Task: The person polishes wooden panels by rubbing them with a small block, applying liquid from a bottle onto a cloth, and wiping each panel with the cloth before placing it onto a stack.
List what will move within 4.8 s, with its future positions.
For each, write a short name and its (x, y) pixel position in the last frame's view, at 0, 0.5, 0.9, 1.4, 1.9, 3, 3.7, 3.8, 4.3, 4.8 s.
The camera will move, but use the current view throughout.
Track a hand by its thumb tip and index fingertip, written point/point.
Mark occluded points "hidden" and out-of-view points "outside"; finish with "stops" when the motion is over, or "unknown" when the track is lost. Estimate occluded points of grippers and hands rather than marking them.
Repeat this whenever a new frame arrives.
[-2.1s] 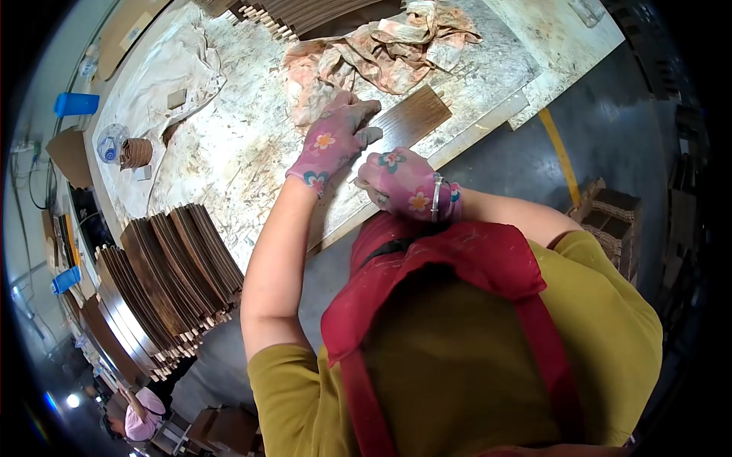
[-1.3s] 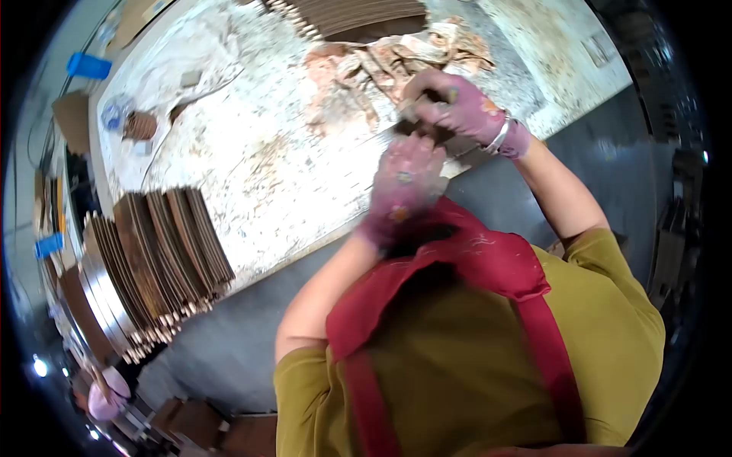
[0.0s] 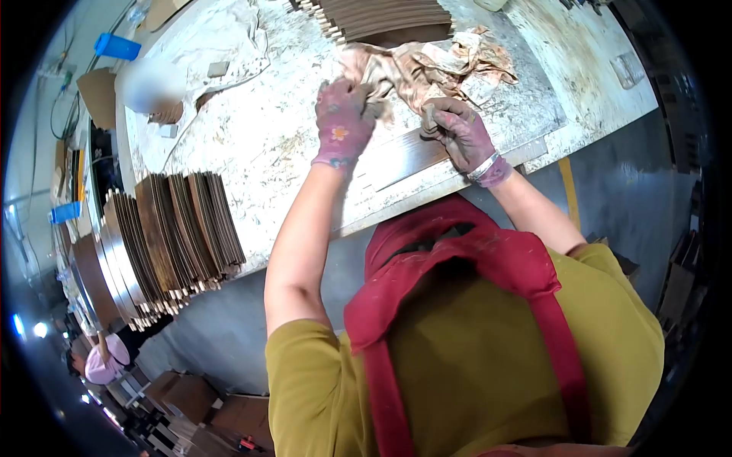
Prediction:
brown wooden panel: (414, 153) (420, 142) (439, 144) (434, 149) (431, 145) (251, 181) (241, 201) stops
stained pink cloth: (423, 71) (421, 88) (455, 83) (477, 110) (499, 86) (522, 45) stops
small sanding block: (428, 126) (437, 115) hidden hidden hidden hidden hidden hidden (500, 74) (495, 77)
dark brown wooden panel: hidden hidden hidden hidden hidden hidden hidden hidden (434, 31) (422, 57)
left hand: (377, 97)/(359, 89) (344, 144)/(335, 141) (444, 93)/(444, 73) (471, 127)/(481, 112) (516, 108)/(517, 74) (288, 200)/(278, 171) (334, 119)/(328, 105) (376, 86)/(364, 61) (421, 69)/(416, 30) (409, 82)/(406, 37)
right hand: (438, 114)/(426, 108) (446, 112)/(435, 103) (376, 194)/(371, 186) (371, 186)/(366, 175) (367, 178)/(359, 172) (480, 78)/(472, 73) (510, 59)/(502, 58) (521, 46)/(513, 41) (505, 67)/(497, 65) (500, 72)/(492, 69)

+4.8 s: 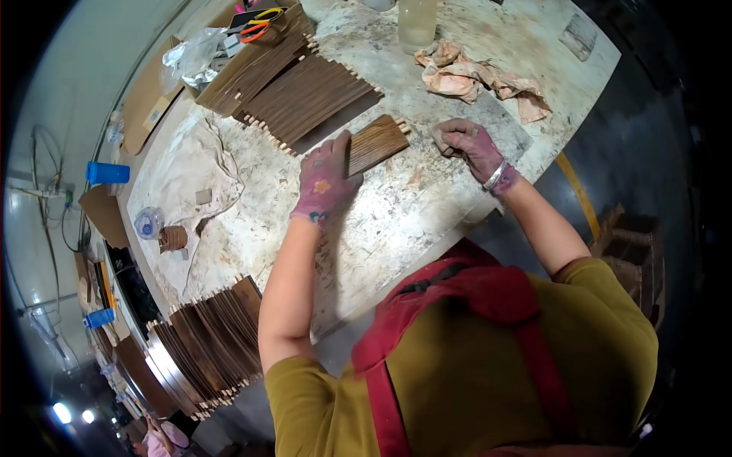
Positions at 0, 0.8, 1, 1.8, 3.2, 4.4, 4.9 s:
small sanding block: (440, 139) (406, 143) (433, 175) hidden (352, 156) (415, 143) (441, 179)
dark brown wooden panel: (366, 149) (384, 184) (385, 182) (369, 179) (366, 189) hidden hidden
left hand: (363, 179)/(346, 134) (392, 206)/(377, 171) (389, 204)/(376, 170) (401, 210)/(396, 196) (402, 222)/(375, 186) (391, 210)/(375, 169) (387, 202)/(372, 170)
right hand: (442, 134)/(437, 130) (403, 143)/(407, 138) (436, 175)/(440, 173) (333, 234)/(327, 232) (349, 157)/(352, 150) (413, 140)/(411, 137) (444, 179)/(443, 173)

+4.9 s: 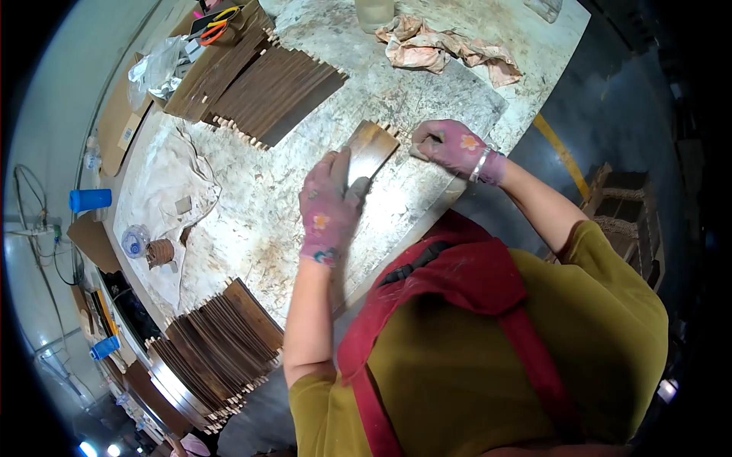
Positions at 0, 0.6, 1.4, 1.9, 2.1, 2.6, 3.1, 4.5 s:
small sanding block: (416, 151) (333, 225) (424, 123) (312, 217) (306, 201) (291, 162) (301, 184) (383, 89)
golden brown wooden panel: (361, 160) (354, 169) (355, 171) (348, 175) (349, 169) (335, 190) (345, 177) (295, 217)
left hand: (363, 181)/(344, 151) (349, 177)/(334, 150) (346, 175)/(335, 153) (404, 190)/(381, 164) (403, 189)/(383, 172) (394, 185)/(361, 162) (350, 217)/(309, 191) (316, 231)/(264, 207)
right hand: (419, 150)/(418, 145) (345, 232)/(335, 224) (421, 120)/(427, 118) (316, 218)/(309, 210) (330, 224)/(326, 221) (285, 168)/(282, 159) (305, 183)/(301, 176) (382, 78)/(375, 75)

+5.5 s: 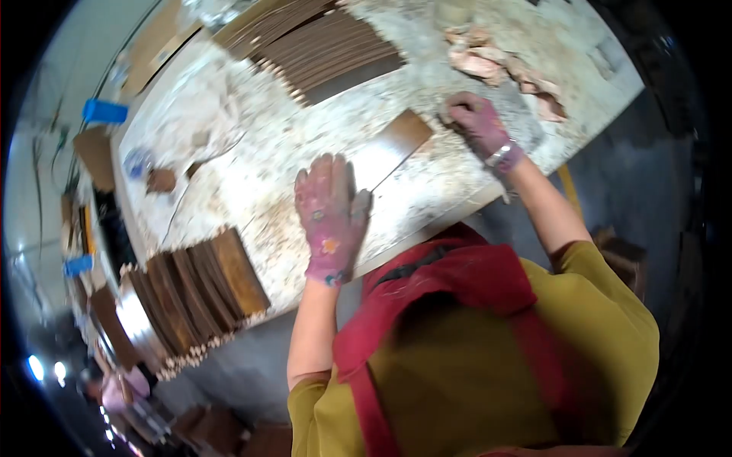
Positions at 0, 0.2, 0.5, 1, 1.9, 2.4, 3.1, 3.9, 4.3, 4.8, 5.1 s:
stained pink cloth: (501, 69) (501, 69) (501, 69) (501, 69) (501, 69) (501, 69) (501, 69) (426, 117) (402, 135) (427, 94) (454, 103)
small sanding block: (446, 115) (428, 109) (420, 111) (370, 141) (388, 110) (397, 94) (436, 77) (495, 140) (464, 164) (431, 188) (386, 175)
dark brown wooden panel: (383, 152) (395, 145) (397, 143) (369, 168) (374, 160) (385, 153) (401, 146) (396, 161) (396, 161) (396, 161) (429, 129)
left hand: (362, 190)/(341, 158) (399, 169)/(385, 134) (397, 168)/(389, 134) (421, 188)/(413, 159) (421, 193)/(410, 166) (419, 183)/(404, 144) (386, 188)/(359, 149) (362, 104)/(360, 88) (382, 143)/(384, 124) (416, 80)/(405, 83) (435, 119)/(425, 94)
right hand: (449, 112)/(447, 110) (428, 105)/(429, 102) (420, 110)/(423, 107) (376, 136)/(376, 131) (333, 160)/(331, 155) (394, 93)/(396, 94) (435, 74)/(432, 74) (497, 155)/(476, 146) (375, 260)/(369, 249) (432, 203)/(427, 197) (378, 194)/(376, 189)

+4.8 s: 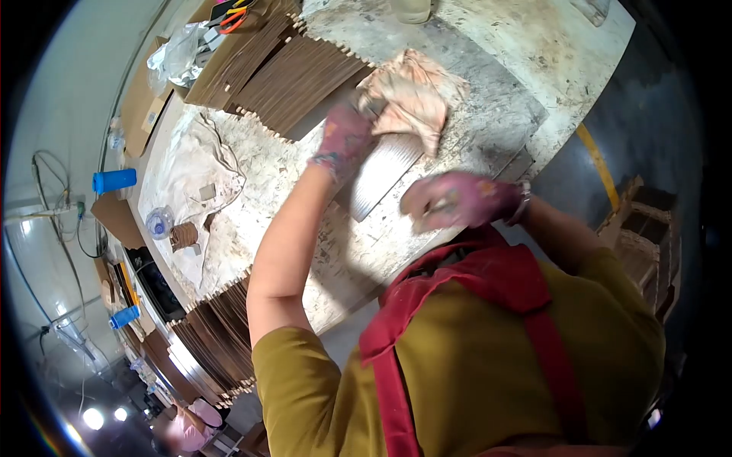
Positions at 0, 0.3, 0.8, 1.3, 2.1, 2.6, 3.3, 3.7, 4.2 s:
stained pink cloth: (409, 97) (441, 98) (448, 92) (421, 94) (443, 58) stops
small sanding block: (421, 215) (380, 202) (381, 203) (376, 204) (479, 127) (401, 141) (418, 190) (348, 243) (433, 140)
dark brown wooden panel: (383, 174) (402, 158) (404, 162) (399, 160) (375, 176) (375, 183) (369, 193) stops
left hand: (386, 95)/(379, 98) (421, 127)/(405, 101) (432, 139)/(419, 104) (400, 125)/(386, 104) (366, 199)/(354, 174) (376, 213)/(359, 173) (357, 204)/(349, 174) (356, 201)/(351, 171) (368, 204)/(358, 179)
right hand: (423, 231)/(420, 224) (374, 224)/(373, 217) (377, 218)/(372, 213) (372, 216)/(370, 211) (487, 122)/(472, 108) (402, 138)/(406, 131) (417, 192)/(427, 187) (353, 245)/(354, 238) (428, 142)/(438, 137)

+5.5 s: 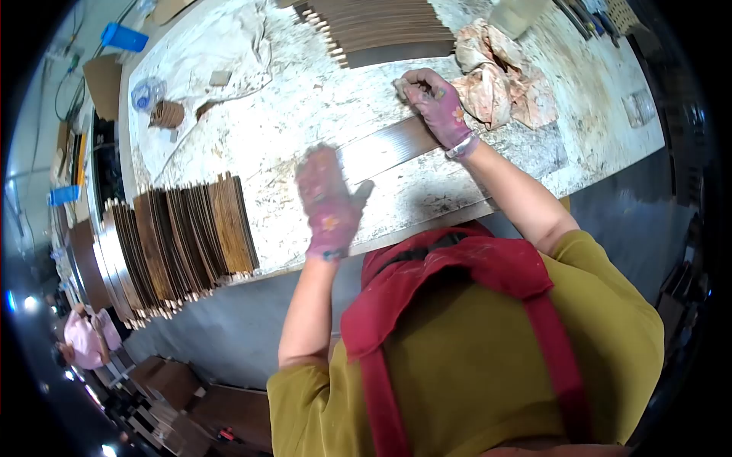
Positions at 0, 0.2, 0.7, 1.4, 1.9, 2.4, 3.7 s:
small sanding block: (403, 89) (383, 112) hidden hidden (508, 114) (503, 116) (495, 122)
dark brown wooden panel: (387, 149) (390, 150) (410, 166) (225, 220) (272, 205) stops
brown wooden panel with tabs: hidden hidden hidden hidden (415, 43) (432, 66) (432, 127)
left hand: (369, 182)/(336, 150) (392, 166)/(369, 126) (386, 176)/(401, 148) (251, 228)/(223, 208) (405, 77)/(400, 31) (427, 96)/(430, 53) (445, 159)/(449, 114)
right hand: (401, 87)/(402, 86) (383, 113)/(386, 110) (475, 86)/(475, 75) (470, 91)/(468, 84) (510, 114)/(504, 106) (508, 114)/(501, 107) (503, 124)/(500, 123)

